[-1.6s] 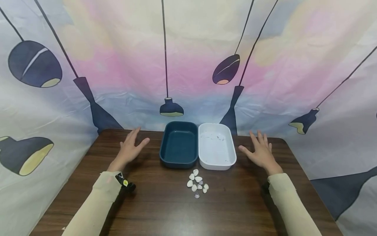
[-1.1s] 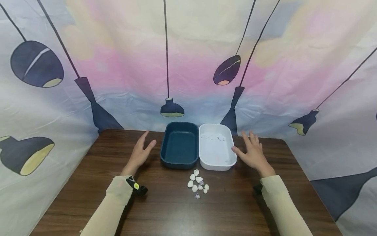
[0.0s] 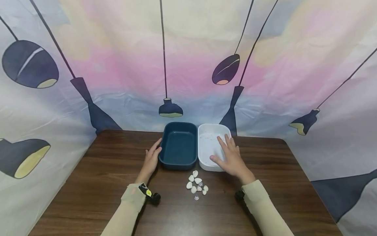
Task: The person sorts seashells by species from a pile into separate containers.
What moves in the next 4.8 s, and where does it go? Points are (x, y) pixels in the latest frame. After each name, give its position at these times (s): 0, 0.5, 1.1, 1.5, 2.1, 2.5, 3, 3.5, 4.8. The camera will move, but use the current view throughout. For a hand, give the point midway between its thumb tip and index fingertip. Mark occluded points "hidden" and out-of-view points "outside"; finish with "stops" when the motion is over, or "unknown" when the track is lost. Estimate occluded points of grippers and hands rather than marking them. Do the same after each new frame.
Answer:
right hand: (210, 147) (200, 154) (188, 170) (186, 175) (188, 180) (189, 181) (189, 182) (186, 181) (176, 164)

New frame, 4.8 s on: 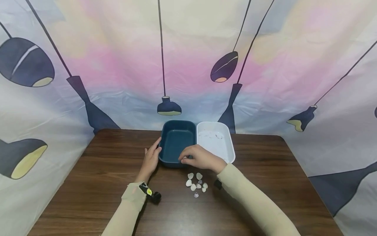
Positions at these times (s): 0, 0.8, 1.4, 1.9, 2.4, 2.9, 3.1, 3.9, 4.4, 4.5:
small white seashell: hidden (185, 150) (183, 147) (180, 148) (177, 147) (175, 146) stops
right hand: (175, 162) (176, 153) (174, 150) (171, 152) (170, 149) (169, 147) (170, 148) (176, 158) (178, 163) (179, 164)

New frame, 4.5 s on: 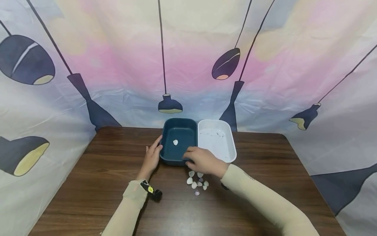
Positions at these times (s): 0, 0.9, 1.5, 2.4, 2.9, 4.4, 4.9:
small white seashell: (191, 174) (192, 174) (192, 175) (191, 174) (188, 172) (184, 148) (183, 148)
right hand: (180, 162) (184, 177) (184, 177) (184, 177) (182, 175) (177, 151) (176, 150)

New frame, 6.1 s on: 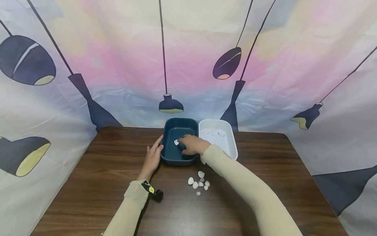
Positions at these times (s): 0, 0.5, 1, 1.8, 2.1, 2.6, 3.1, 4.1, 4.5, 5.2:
oval white seashell: (191, 181) (191, 181) (191, 181) (191, 181) (191, 181) (190, 181) (190, 180) (185, 166) (186, 159) (186, 148)
right hand: (174, 147) (177, 150) (178, 159) (177, 176) (177, 184) (181, 185) (182, 186) (177, 172) (178, 165) (177, 154)

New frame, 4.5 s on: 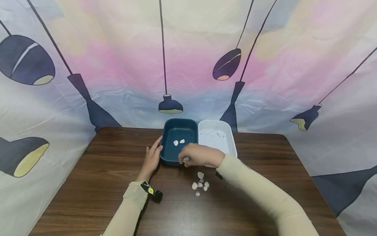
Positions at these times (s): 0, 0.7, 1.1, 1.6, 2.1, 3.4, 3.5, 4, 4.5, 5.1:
oval white seashell: (186, 159) (185, 149) (184, 149) (185, 146) (186, 143) stops
right hand: (178, 166) (177, 155) (176, 154) (178, 151) (181, 145) (192, 176) (192, 177) (192, 178) stops

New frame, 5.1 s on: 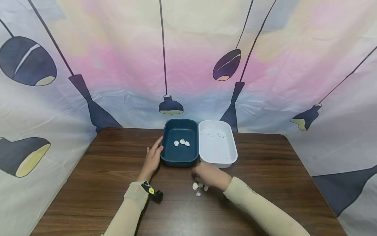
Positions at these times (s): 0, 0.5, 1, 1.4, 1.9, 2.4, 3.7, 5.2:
white ridged seashell: (199, 177) (198, 177) (197, 175) (197, 173) (194, 162) (190, 153) (184, 150) (187, 156)
right hand: (190, 179) (192, 180) (194, 182) (192, 178) (185, 165) (180, 155) (177, 152) (187, 185)

